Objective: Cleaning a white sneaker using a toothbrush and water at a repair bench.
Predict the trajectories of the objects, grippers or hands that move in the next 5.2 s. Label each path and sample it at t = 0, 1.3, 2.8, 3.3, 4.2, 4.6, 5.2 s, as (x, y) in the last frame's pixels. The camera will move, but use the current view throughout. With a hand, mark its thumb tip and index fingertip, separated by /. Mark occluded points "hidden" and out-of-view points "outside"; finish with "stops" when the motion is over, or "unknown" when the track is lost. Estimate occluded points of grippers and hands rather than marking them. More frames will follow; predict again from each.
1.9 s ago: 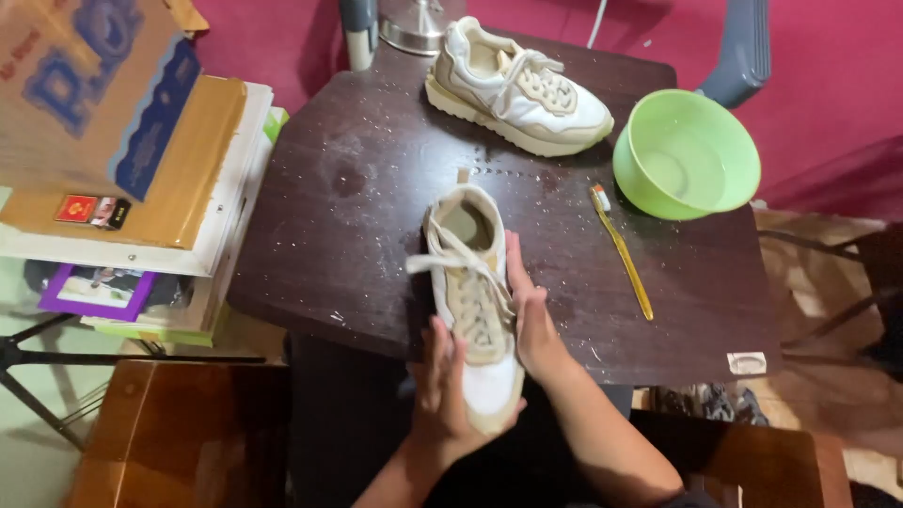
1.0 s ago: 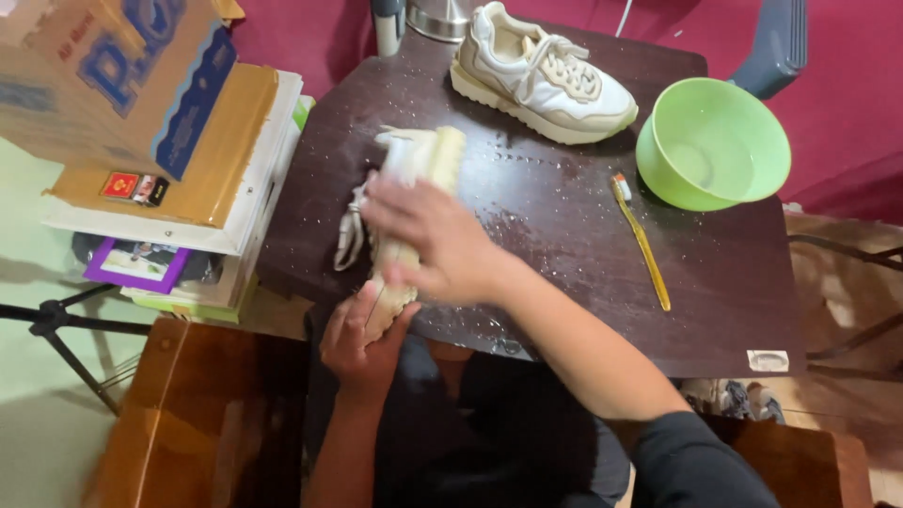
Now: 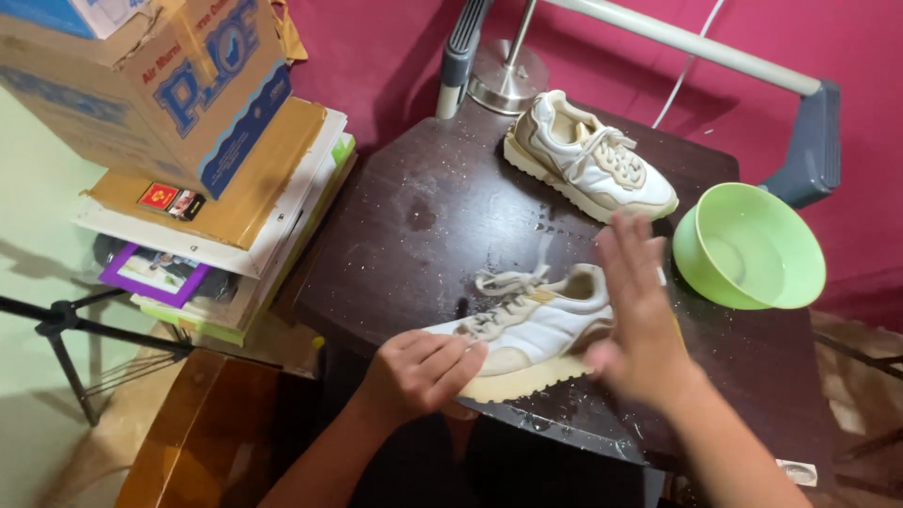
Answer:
white and beige sneaker: (539, 333) (525, 298) (508, 284) (548, 277) (528, 306) (534, 295) (530, 297)
left hand: (484, 364)/(481, 347) (536, 355)/(520, 276) (645, 326)/(657, 254) (541, 258)/(541, 214) (509, 315)/(529, 300) (460, 352)/(455, 287) (499, 384)/(459, 291)
right hand: (576, 362)/(585, 247) (566, 321)/(571, 281) (608, 283)/(602, 241) (616, 287)/(621, 241) (617, 361)/(616, 293) (527, 377)/(521, 364) (459, 470)/(398, 394)

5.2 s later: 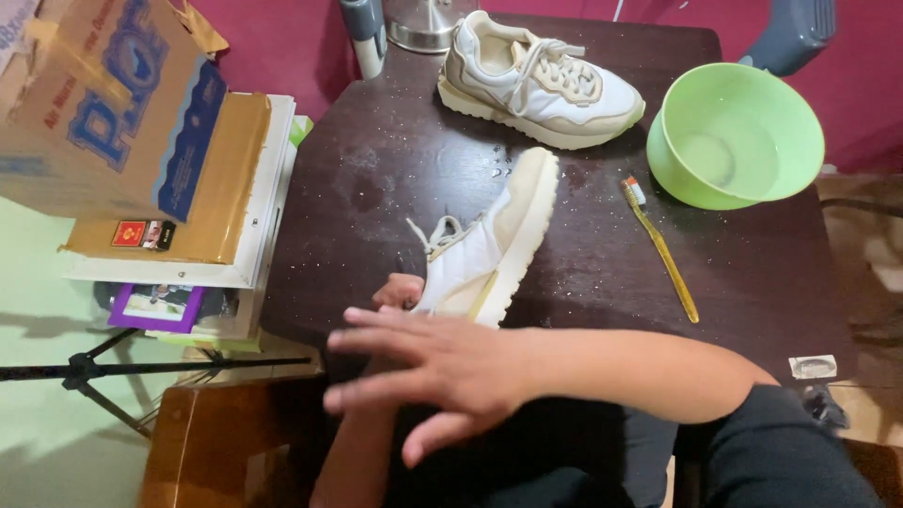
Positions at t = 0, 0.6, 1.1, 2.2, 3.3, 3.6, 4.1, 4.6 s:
white and beige sneaker: (483, 261) (465, 269) (460, 272) (474, 279) (481, 310) (498, 305) (498, 301) (476, 270)
left hand: (469, 358)/(407, 273) (451, 377)/(402, 245) (614, 292)/(615, 240) (442, 225)/(429, 170) (463, 279)/(449, 264) (467, 288)/(455, 263) (472, 294)/(454, 258) (435, 256)/(419, 244)
right hand: (420, 466)/(347, 404) (487, 216)/(481, 175) (551, 341)/(539, 280) (568, 316)/(545, 276) (477, 289)/(464, 239) (625, 225)/(622, 181) (615, 232)/(604, 192) (633, 279)/(633, 220)

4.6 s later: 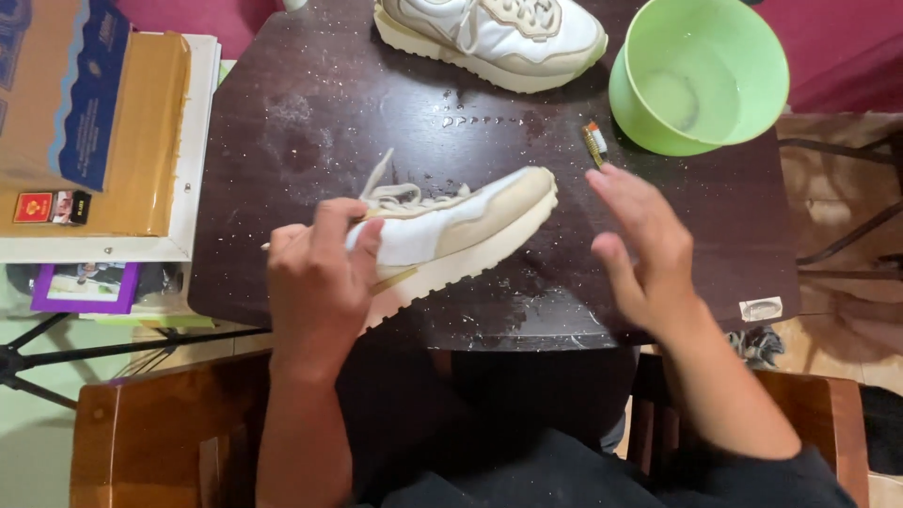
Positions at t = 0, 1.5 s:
white and beige sneaker: (423, 240) (63, 429)
left hand: (375, 227)/(358, 213) (8, 424)/outside
right hand: (591, 242)/(592, 178) (200, 288)/(167, 225)

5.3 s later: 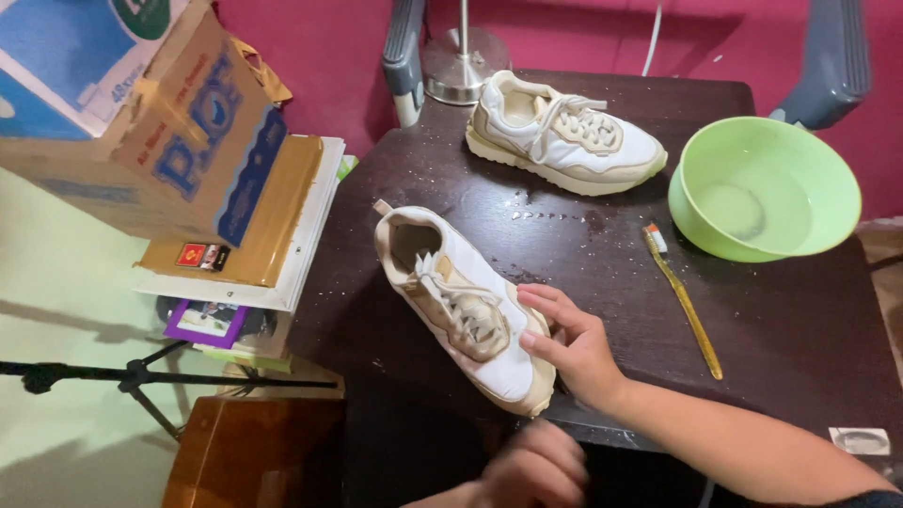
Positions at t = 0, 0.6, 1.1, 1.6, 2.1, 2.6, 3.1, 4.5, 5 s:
white and beige sneaker: (466, 310) (505, 304) (514, 296) (501, 314) (501, 312) (479, 286) (470, 294) (473, 292) (483, 286)
right hand: (523, 341)/(521, 295) (512, 431)/(495, 385) (536, 411)/(486, 355) (530, 303)/(527, 217) (534, 417)/(478, 337) (542, 314)/(550, 244) (536, 321)/(548, 259) (539, 317)/(553, 258) (349, 329)/(340, 289)

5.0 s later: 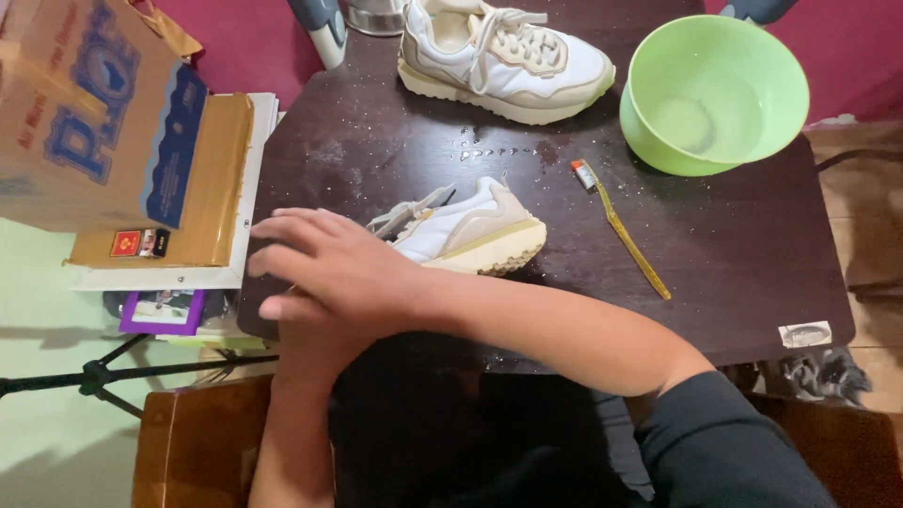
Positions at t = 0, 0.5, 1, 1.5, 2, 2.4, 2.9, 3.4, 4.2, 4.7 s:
white and beige sneaker: (430, 247) (415, 252) (419, 262) (425, 296) (424, 286) (422, 287) (429, 282) (427, 253) (394, 253) (418, 254)
left hand: (396, 282)/(374, 229) (415, 302)/(376, 244) (421, 316)/(379, 262) (455, 233)/(457, 173) (292, 237)/(298, 191) (470, 238)/(466, 186) (278, 249)/(257, 205) (440, 293)/(379, 221) (495, 344)/(448, 347) (495, 372)/(446, 348)
right hand: (275, 316)/(264, 272) (433, 188)/(427, 152) (484, 169)/(485, 133) (485, 241)/(470, 212) (499, 215)/(478, 215) (500, 220)/(484, 221) (510, 213)/(500, 182) (507, 264)/(506, 217) (461, 259)/(452, 242) (490, 219)/(453, 202)

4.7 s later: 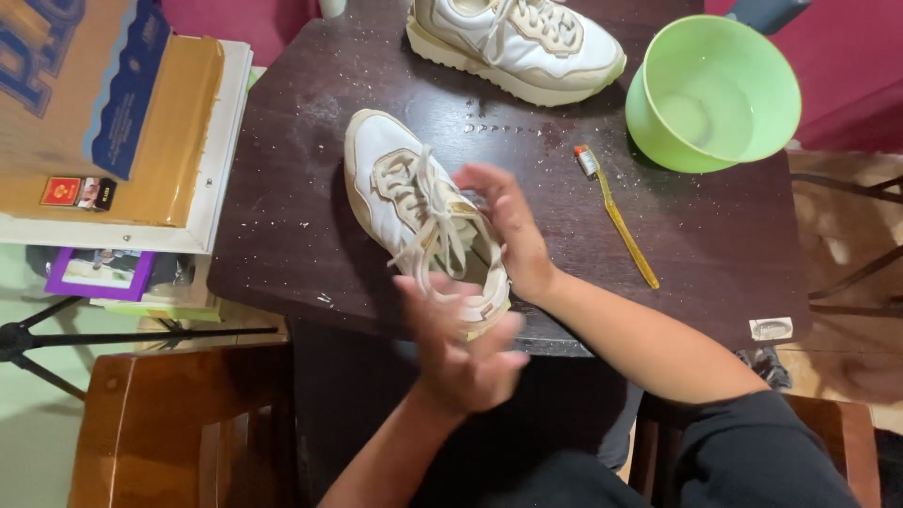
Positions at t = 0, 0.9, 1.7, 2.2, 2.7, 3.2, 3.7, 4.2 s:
white and beige sneaker: (426, 223) (448, 200) (431, 235) (382, 224) (314, 165) (287, 133) (346, 101) (346, 101)
white and beige sneaker: (514, 44) (514, 44) (514, 44) (514, 44) (511, 27) (482, 119) (483, 280) (497, 258)
left hand: (505, 350)/(464, 320) (485, 267)/(485, 255) (389, 306)/(334, 248) (343, 280)/(287, 218) (256, 225)/(214, 193) (298, 202)/(213, 175) (374, 292)/(346, 229) (423, 302)/(393, 244)
right hand: (510, 192)/(467, 172) (487, 272)/(491, 286) (450, 340)/(407, 263) (544, 140)/(552, 88) (522, 110)/outside (510, 170)/(521, 120) (556, 295)/(513, 230) (453, 372)/(434, 256)

